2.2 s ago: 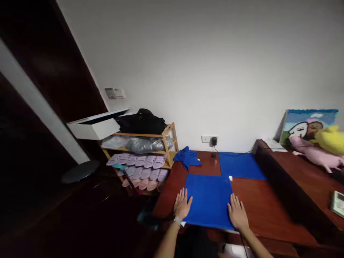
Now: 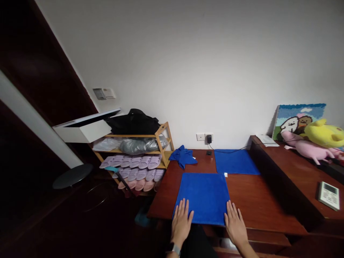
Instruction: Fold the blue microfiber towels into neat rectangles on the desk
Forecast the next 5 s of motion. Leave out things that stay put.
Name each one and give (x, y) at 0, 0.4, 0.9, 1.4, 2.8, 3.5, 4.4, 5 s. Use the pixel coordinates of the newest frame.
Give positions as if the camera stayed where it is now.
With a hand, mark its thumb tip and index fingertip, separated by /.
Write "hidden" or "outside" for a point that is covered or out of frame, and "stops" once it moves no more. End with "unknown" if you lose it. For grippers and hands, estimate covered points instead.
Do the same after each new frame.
left hand: (192, 212)/(188, 200) (186, 213)/(182, 201) (223, 204)/(222, 192) (190, 199)/(187, 189) (187, 192)/(184, 184) (209, 188)/(207, 178) (190, 188)/(186, 180) (218, 183)/(216, 174)
right hand: (225, 215)/(226, 204) (224, 207)/(226, 197) (224, 207)/(224, 196) (224, 206)/(226, 196) (222, 198)/(225, 189) (220, 190)/(222, 182) (218, 180)/(221, 174) (219, 182)/(221, 176)

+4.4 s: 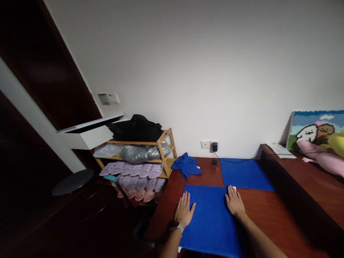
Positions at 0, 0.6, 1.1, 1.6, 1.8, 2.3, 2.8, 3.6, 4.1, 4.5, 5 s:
blue microfiber towel: (210, 217) (210, 217) (210, 217) (210, 217) (210, 217) (210, 217) (192, 226) outside (272, 239) (264, 177) (259, 211)
blue microfiber towel: (245, 173) (245, 173) (245, 173) (245, 172) (246, 174) (252, 200) (261, 220) (261, 220) (261, 220) (261, 220) hidden
left hand: (195, 203)/(190, 192) (226, 199)/(224, 188) (193, 193)/(187, 185) (191, 230)/(193, 214) (181, 228)/(185, 213) (175, 231)/(179, 215) (158, 246)/(168, 234) (154, 214)/(157, 206) (218, 187)/(214, 186) (230, 176)/(227, 176) (230, 234)/(235, 236)
right hand: (226, 195)/(229, 187) (227, 198)/(229, 189) (227, 196)/(230, 189) (234, 189)/(234, 182) (233, 189)/(234, 183) (239, 232)/(239, 218) (236, 255)/(236, 237) (244, 211)/(234, 202) (294, 186)/(285, 183) (303, 176)/(293, 171) (298, 240)/(290, 237)

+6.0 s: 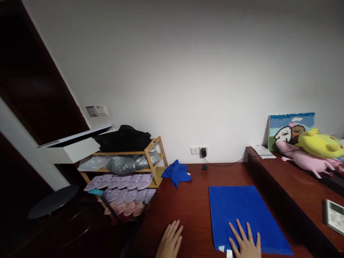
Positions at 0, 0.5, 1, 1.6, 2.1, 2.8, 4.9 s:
blue microfiber towel: (243, 216) (235, 182) (234, 178) stops
blue microfiber towel: (176, 173) (176, 173) (176, 173) (174, 177) (175, 192) (175, 225) outside
left hand: (179, 236)/(183, 224) (161, 222)/(163, 213) (161, 223)/(163, 213) (160, 225)/(163, 214) (168, 228)/(172, 222) outside/(183, 255) (124, 221)/(132, 219)
right hand: (229, 237)/(229, 222) (226, 194)/(226, 187) (227, 184)/(228, 181) (179, 205)/(181, 197) unknown

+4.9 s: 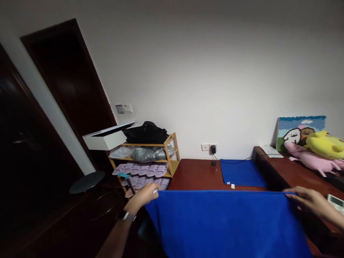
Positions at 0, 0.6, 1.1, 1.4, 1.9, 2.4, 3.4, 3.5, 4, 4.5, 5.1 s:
blue microfiber towel: (228, 224) (220, 184) (219, 205) (219, 211) (216, 209) stops
left hand: (155, 192)/(160, 191) (167, 191)/(172, 188) (170, 222)/(175, 218) (168, 227)/(172, 220) (173, 214)/(175, 205) (182, 191)/(183, 185) (184, 189)/(183, 182) stops
right hand: (289, 194)/(285, 190) (283, 201)/(279, 197) (280, 237)/(276, 232) (287, 248)/(281, 241) (253, 205)/(251, 200) (250, 202)/(251, 193) (224, 190)/(224, 185) (208, 191)/(209, 184) (246, 197)/(247, 190) (257, 199)/(258, 193) (215, 193)/(216, 186)

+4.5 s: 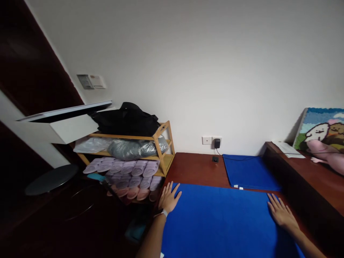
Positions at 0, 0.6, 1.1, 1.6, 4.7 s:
blue microfiber towel: (223, 222) (223, 222) (223, 222) (223, 222) (214, 217)
right hand: (269, 207)/(268, 197) (222, 202)/(221, 190) (251, 201)/(251, 191) unknown

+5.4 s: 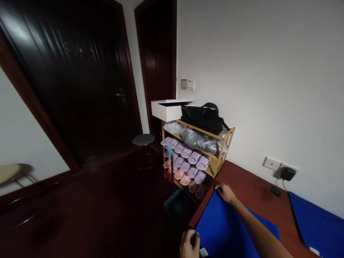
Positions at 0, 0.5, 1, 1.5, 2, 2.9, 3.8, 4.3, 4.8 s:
blue microfiber towel: (231, 229) (235, 235) (234, 242) (233, 234) (230, 239) (234, 234) (254, 241) (258, 229) (258, 229)
left hand: (197, 230)/(197, 233) (199, 235)/(198, 233) (198, 232)/(196, 229) (198, 229)/(195, 228) (198, 226)/(195, 227) outside outside (278, 231)/(276, 218) (231, 195)/(230, 187)
right hand: (218, 189)/(215, 188) (218, 189)/(218, 188) (220, 190)/(219, 184) (218, 197)/(217, 188) (240, 210)/(239, 199) (266, 225)/(263, 212) (274, 237)/(276, 225) (273, 236)/(275, 226) (274, 234)/(278, 225)

